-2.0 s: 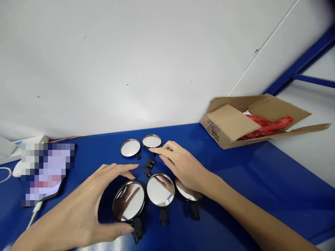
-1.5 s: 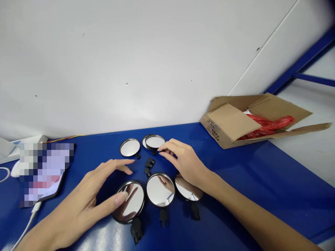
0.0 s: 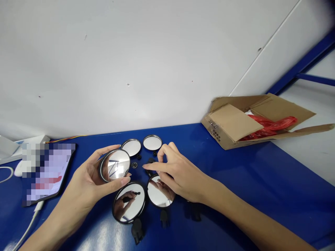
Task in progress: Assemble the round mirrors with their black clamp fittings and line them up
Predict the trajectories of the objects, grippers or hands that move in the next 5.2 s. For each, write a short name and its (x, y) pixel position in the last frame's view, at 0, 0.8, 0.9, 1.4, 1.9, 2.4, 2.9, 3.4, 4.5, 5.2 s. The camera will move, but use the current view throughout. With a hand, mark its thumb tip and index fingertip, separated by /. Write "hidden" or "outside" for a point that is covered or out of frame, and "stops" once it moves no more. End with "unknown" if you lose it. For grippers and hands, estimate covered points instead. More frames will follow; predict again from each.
round black-rimmed mirror: (116, 166) (115, 166) (115, 166) (114, 165) (115, 166) (120, 171) (120, 176) (122, 180) (128, 188) (136, 166)
black clamp fitting: hidden hidden hidden hidden hidden (166, 158) (154, 172) (153, 177) (156, 185) (161, 175)
left hand: (133, 172)/(120, 147) (133, 173)/(120, 147) (132, 170)/(119, 146) (132, 170)/(119, 146) (133, 171)/(119, 146) (140, 180)/(124, 151) (144, 184)/(119, 154) (148, 192)/(126, 163) (150, 201)/(129, 174) (137, 181)/(124, 150)
right hand: (160, 168)/(144, 170) (160, 174)/(143, 173) (164, 173)/(146, 174) (165, 164)/(164, 162) (170, 156)/(168, 157) (162, 149)/(163, 161) (147, 183)/(152, 172) (143, 191)/(150, 177) (149, 197)/(152, 183) (150, 182)/(158, 174)

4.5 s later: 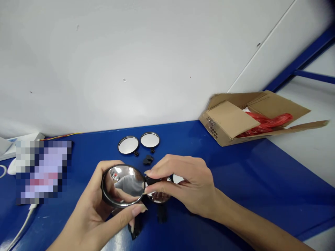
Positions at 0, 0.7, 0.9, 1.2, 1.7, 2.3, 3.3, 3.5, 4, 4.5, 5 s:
round black-rimmed mirror: (124, 185) (131, 163) (132, 164) (132, 164) (131, 159) (146, 177) (159, 186) stops
black clamp fitting: (152, 181) (157, 171) (157, 172) (157, 174) (149, 177) (154, 207) (163, 211) stops
left hand: (147, 197)/(125, 171) (134, 177)/(121, 147) (136, 178)/(122, 145) (134, 176)/(120, 144) (123, 168)/(121, 144) (136, 179)/(141, 171) (117, 162)/(123, 152) (118, 163)/(123, 153) (119, 163)/(123, 157) (120, 164)/(121, 157) (122, 164)/(123, 156)
right hand: (146, 193)/(148, 179) (147, 178)/(155, 170) (148, 181)/(155, 172) (149, 182)/(154, 172) (148, 191)/(151, 169) (152, 218)/(132, 167) (164, 229)/(155, 190) (163, 234)/(156, 192) (168, 152)/(151, 151) (164, 151)/(162, 154) (164, 144)/(168, 144)

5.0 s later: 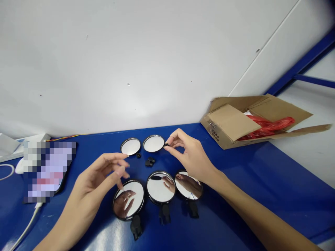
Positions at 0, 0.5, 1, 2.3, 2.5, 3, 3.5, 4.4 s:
round black-rimmed mirror: (154, 144) (123, 171) (117, 165) (120, 172) (121, 174) (123, 179) (128, 177) (135, 166)
black clamp fitting: (149, 163) hidden hidden (150, 169) (151, 171) (149, 177) (153, 176) (149, 190)
left hand: (124, 166)/(125, 158) (129, 170)/(121, 146) (138, 176)/(118, 146) (142, 187)/(122, 151) (142, 184)/(123, 152) (147, 196)/(124, 155) (150, 196)/(125, 152) (134, 175)/(127, 146)
right hand: (166, 147)/(169, 147) (155, 163)/(149, 155) (161, 158)/(153, 156) (151, 173)/(148, 169) (153, 174)/(149, 170) (150, 179)/(146, 175) (150, 177)/(149, 177) (148, 207)/(150, 190)

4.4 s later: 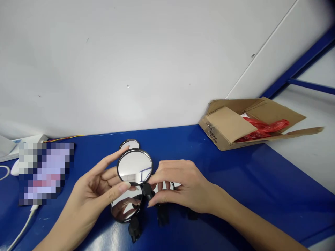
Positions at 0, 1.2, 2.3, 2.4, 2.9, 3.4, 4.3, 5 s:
round black-rimmed mirror: (135, 167) (184, 173) (186, 187) stops
round black-rimmed mirror: (129, 145) (129, 145) (129, 145) (129, 145) (126, 150) (120, 161) (120, 167) (120, 180)
black clamp fitting: (148, 191) (192, 194) (191, 207) (191, 207) (191, 207) (191, 207) (191, 207) hidden
black clamp fitting: (147, 166) (147, 166) (147, 166) (147, 166) (151, 162) (158, 159) (154, 161) (145, 178)
left hand: (133, 176)/(127, 147) (121, 165)/(123, 151) (124, 168)/(124, 156) (125, 171)/(128, 155) (122, 167)/(129, 161) (123, 169)/(129, 152) (130, 175)/(122, 145) (134, 188)/(131, 159)
right hand: (146, 208)/(149, 191) (190, 203)/(177, 161) (165, 165)/(161, 160) (155, 163)/(154, 160) (156, 163)/(155, 163) (159, 159)/(158, 160) (155, 163)/(152, 160) (147, 183)/(144, 175)

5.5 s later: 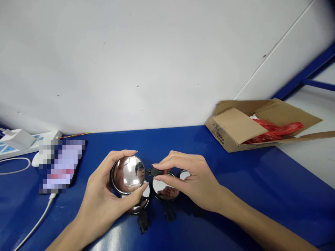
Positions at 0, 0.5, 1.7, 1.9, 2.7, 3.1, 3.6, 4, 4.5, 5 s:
round black-rimmed mirror: (128, 174) (127, 174) (143, 160) (142, 161) (147, 172) (155, 178) (167, 182) stops
black clamp fitting: (156, 172) (155, 171) (163, 172) (161, 175) (156, 197) (162, 206) (170, 205) stops
left hand: (146, 180)/(135, 155) (145, 178)/(133, 154) (142, 175)/(132, 147) (141, 172)/(137, 152) (144, 172)/(133, 142) (142, 175)/(136, 148) (135, 165)/(132, 150) (136, 166)/(134, 151) (139, 186)/(139, 158) (136, 228)/(141, 168)
right hand: (157, 178)/(154, 169) (156, 176)/(152, 169) (159, 174)/(160, 171) (158, 177)/(158, 173) (153, 217)/(146, 166) (162, 225)/(147, 166) (167, 225)/(156, 170) (164, 224)/(156, 173) (177, 161)/(171, 162) (180, 150)/(178, 163)

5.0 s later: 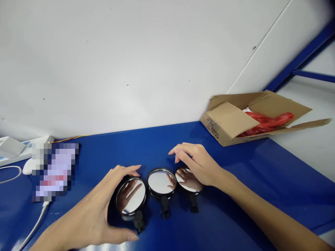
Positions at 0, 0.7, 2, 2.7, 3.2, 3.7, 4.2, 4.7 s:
round black-rimmed mirror: (131, 195) (132, 195) (136, 193) (130, 212) (128, 177) (126, 157) (137, 147) (137, 145)
black clamp fitting: (139, 221) (141, 220) (161, 201) (171, 195) (181, 188) (177, 149) (178, 149) (169, 149)
left hand: (134, 229)/(136, 168) (132, 214)/(136, 172) (147, 199)/(134, 169) (138, 210)/(151, 212) unknown
right hand: (175, 148)/(174, 161) (174, 150)/(173, 159) (150, 210)/(158, 195) (154, 223)/(153, 227) (181, 193)/(171, 199) (171, 150)/(167, 149) (173, 149)/(170, 148) (171, 152)/(165, 147)

